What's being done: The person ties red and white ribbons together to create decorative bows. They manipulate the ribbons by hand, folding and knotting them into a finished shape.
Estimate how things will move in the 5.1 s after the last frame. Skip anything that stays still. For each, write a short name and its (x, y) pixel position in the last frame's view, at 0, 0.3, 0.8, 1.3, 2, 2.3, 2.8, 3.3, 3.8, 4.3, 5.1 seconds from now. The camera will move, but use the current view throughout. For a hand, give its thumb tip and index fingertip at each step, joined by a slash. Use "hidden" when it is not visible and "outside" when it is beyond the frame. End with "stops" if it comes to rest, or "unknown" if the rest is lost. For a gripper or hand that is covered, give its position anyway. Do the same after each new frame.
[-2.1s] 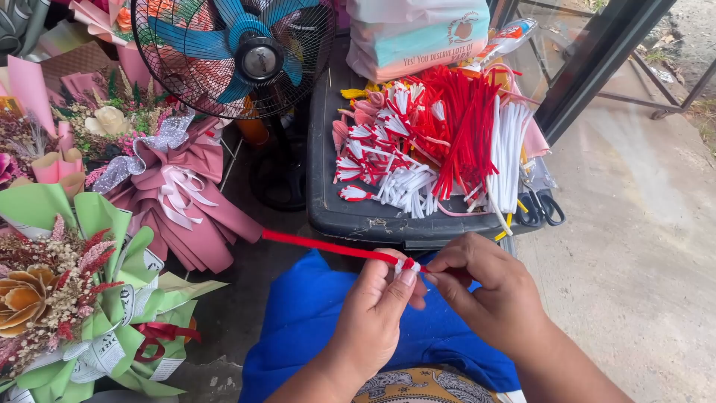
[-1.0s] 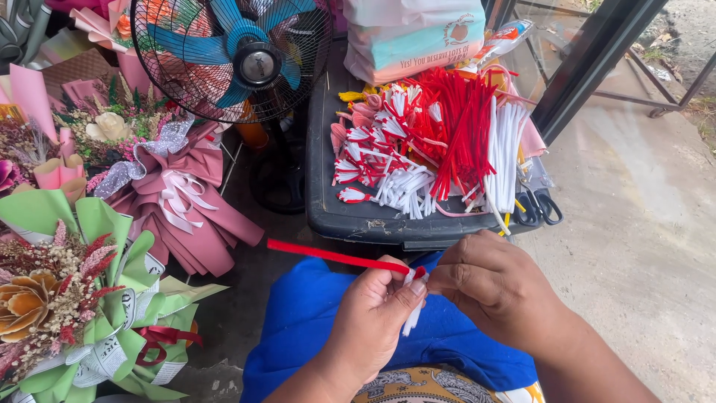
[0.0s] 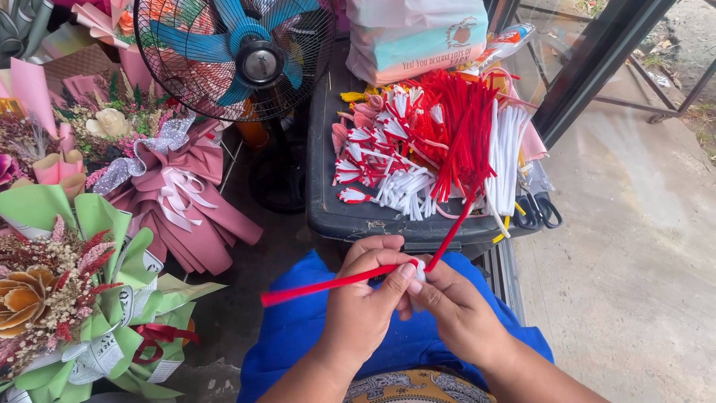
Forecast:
red pipe cleaner with white strands: (418, 268) (439, 253) (437, 262) (439, 264) (444, 269) (451, 261) (428, 268) (369, 256) (323, 254) (342, 255) (368, 258)
left hand: (409, 267)/(411, 264) (311, 255)/(282, 218) (403, 267)/(414, 268) (402, 267)/(415, 276) (433, 266)/(426, 282) (436, 272)/(440, 270) (416, 274)/(427, 258) (367, 256)/(377, 253) (325, 255)/(339, 254) (344, 258)/(358, 259) (371, 258)/(376, 258)
right hand: (409, 281)/(398, 293) (440, 261)/(419, 270) (439, 271)/(419, 282) (442, 274)/(423, 287) (438, 280)/(424, 298) (446, 273)/(431, 289) (424, 280)/(423, 306) (378, 309)/(376, 317) (410, 219)/(397, 205) (433, 216)/(438, 217) (414, 259)/(413, 257)

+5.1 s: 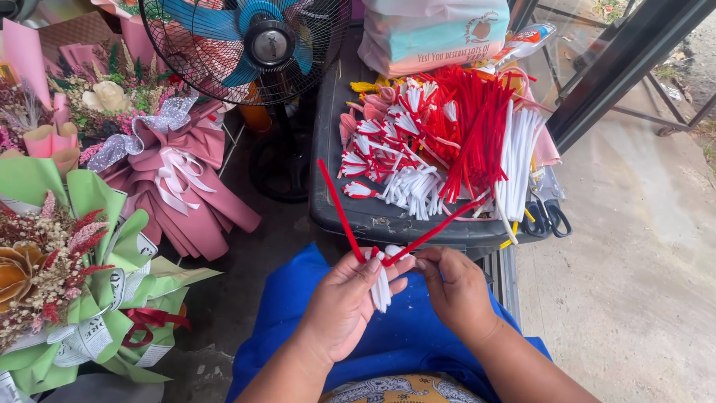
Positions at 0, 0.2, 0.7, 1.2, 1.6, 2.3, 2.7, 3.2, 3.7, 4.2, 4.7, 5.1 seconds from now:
red pipe cleaner with white strands: (375, 257) (380, 263) (389, 270) (400, 280) (399, 278) (392, 273) (396, 269) (402, 274) (398, 276) (413, 301) (404, 280) (418, 300)
short white pipe cleaner: (395, 251) (403, 259) (428, 269) (466, 254) (425, 287) (409, 303) (402, 291) (406, 297) (408, 285) (393, 268) (416, 321) (445, 330)
left hand: (378, 258)/(383, 258) (382, 268)/(390, 262) (395, 274)/(404, 261) (410, 286)/(405, 280) (407, 280)/(401, 275) (397, 274)/(394, 277) (402, 272)/(402, 269) (407, 280)/(408, 278) (403, 278)/(404, 282) (404, 300)/(414, 292) (410, 287)/(412, 284) (425, 303)/(418, 303)
right hand: (421, 261)/(420, 258) (431, 259)/(427, 251) (428, 265)/(426, 261) (476, 243)/(498, 235) (420, 282)/(426, 269) (409, 293)/(409, 288) (406, 292)/(415, 285) (414, 290)/(421, 288) (414, 287)/(424, 279) (424, 300)/(418, 298) (427, 289)/(423, 288) (434, 297)/(437, 306)

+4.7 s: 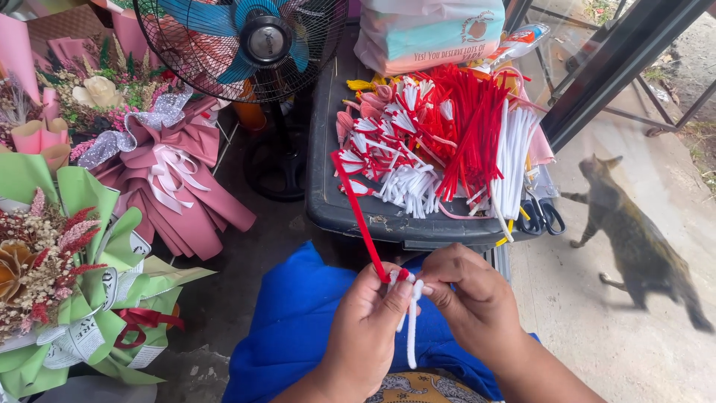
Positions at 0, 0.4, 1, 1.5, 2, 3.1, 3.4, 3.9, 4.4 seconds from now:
red pipe cleaner with white strands: (403, 276) (416, 296) (412, 275) (412, 260) (456, 267) (575, 245) (540, 242) (446, 251) (436, 262)
short white pipe cleaner: (414, 317) (444, 325) (414, 314) (421, 283) hidden hidden hidden hidden hidden
short white pipe cleaner: hidden hidden hidden hidden hidden hidden (406, 212) (410, 220) (417, 229)
left hand: (408, 284)/(410, 281) (423, 299)/(416, 299) (417, 289)/(420, 281) (421, 286)/(432, 289) (451, 320)/(447, 321) (408, 211)/(404, 213) (397, 224)/(400, 223) (405, 231)/(402, 228) (406, 238)/(405, 238)
right hand: (425, 284)/(421, 284) (433, 293)/(435, 302) (430, 280)/(432, 287) (439, 283)/(418, 278) (454, 269)/(427, 274) (573, 251)/(545, 251) (539, 249)/(516, 251) (446, 256)/(442, 274) (435, 269)/(433, 283)

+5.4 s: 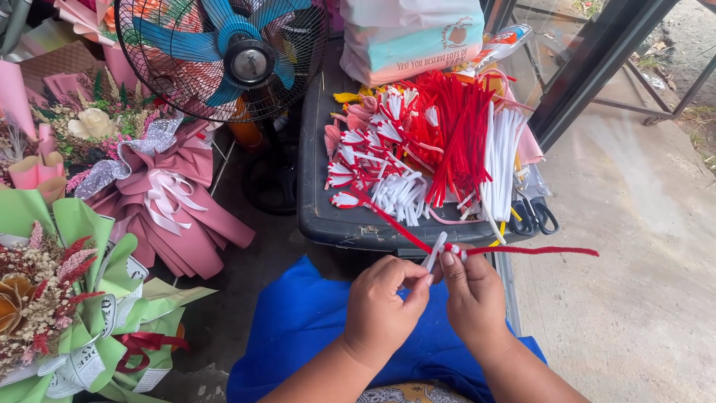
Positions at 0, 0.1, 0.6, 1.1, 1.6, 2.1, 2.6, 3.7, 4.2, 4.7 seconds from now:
red pipe cleaner with white strands: (453, 250) (459, 247) (448, 254) (443, 255) (449, 256) (438, 260) (437, 261) (449, 259) stops
short white pipe cleaner: (435, 252) (437, 254) (429, 255) (423, 255) (429, 255) (421, 258) (421, 258) (432, 264) (432, 279) (426, 289)
left hand: (424, 277)/(422, 277) (430, 280)/(426, 279) (433, 269)/(425, 266) (424, 267)/(420, 268) (434, 269)/(428, 263) (415, 275)/(411, 272) (416, 274)/(420, 267) (429, 278)/(434, 261) (432, 274)/(431, 271) (430, 276)/(429, 267)
right hand: (446, 255)/(436, 279) (453, 252)/(441, 271) (445, 261)/(447, 282) (440, 262)/(457, 290) (443, 262)/(446, 282) (436, 267)/(438, 270) (434, 269)/(439, 275) (440, 266)/(442, 261) (442, 267)/(443, 268) (443, 264)/(432, 257)

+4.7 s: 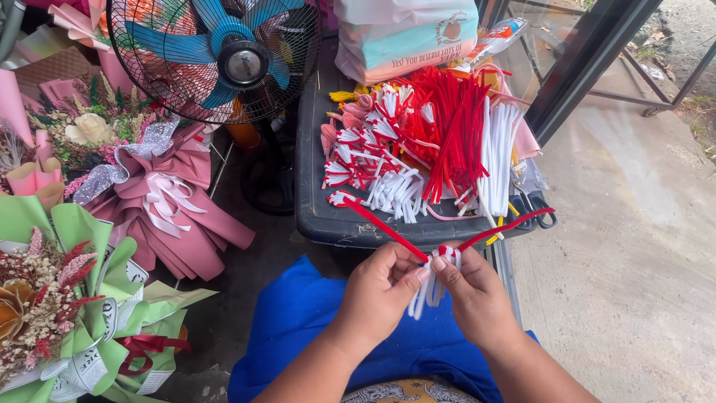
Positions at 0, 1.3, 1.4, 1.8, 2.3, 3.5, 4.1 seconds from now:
red pipe cleaner with white strands: (444, 253) (444, 262) (441, 265) (442, 263) (442, 261) (441, 270) (423, 269)
short white pipe cleaner: (422, 285) (427, 282) (423, 275) (426, 271) (427, 275) (425, 297) hidden
left hand: (425, 272)/(424, 263) (416, 270)/(413, 260) (421, 275)/(421, 262) (421, 266)/(414, 258) (417, 266)/(428, 264) (424, 278)/(421, 276) (437, 273)/(441, 270)
right hand: (439, 260)/(428, 253) (433, 268)/(440, 295) (432, 270)/(434, 286) (431, 271)/(430, 290) (434, 269)/(424, 283) (434, 276)/(435, 300) (416, 292)/(417, 327)

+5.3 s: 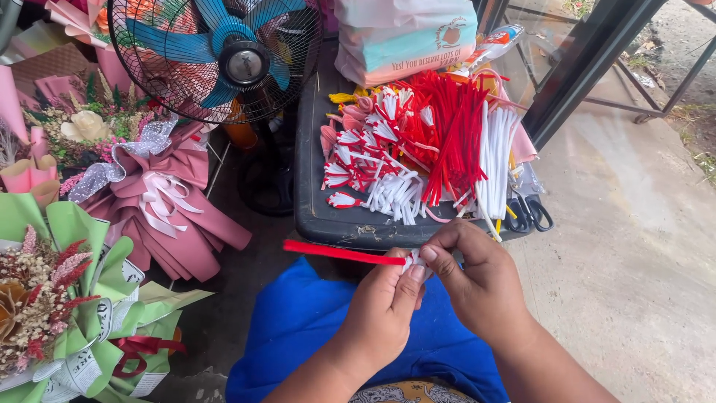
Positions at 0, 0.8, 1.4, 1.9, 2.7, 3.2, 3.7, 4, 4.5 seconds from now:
red pipe cleaner with white strands: (415, 260) (421, 251) (420, 254) (420, 257) (414, 261) (429, 248) (427, 250) (441, 255) (424, 247)
left hand: (419, 267)/(422, 284) (423, 271)/(435, 289) (422, 272)/(438, 270) (434, 291)/(443, 282) (432, 295)/(422, 276) (419, 273)/(427, 293) (429, 277)/(440, 296) (437, 286)/(441, 308) (426, 280)/(445, 299)
right hand: (426, 248)/(433, 259) (437, 244)/(440, 250) (435, 250)/(439, 246) (437, 253)/(441, 250) (431, 263)/(433, 257) (430, 255)/(432, 252) (433, 252)/(432, 246) (445, 241)/(450, 255) (440, 258)/(446, 254)

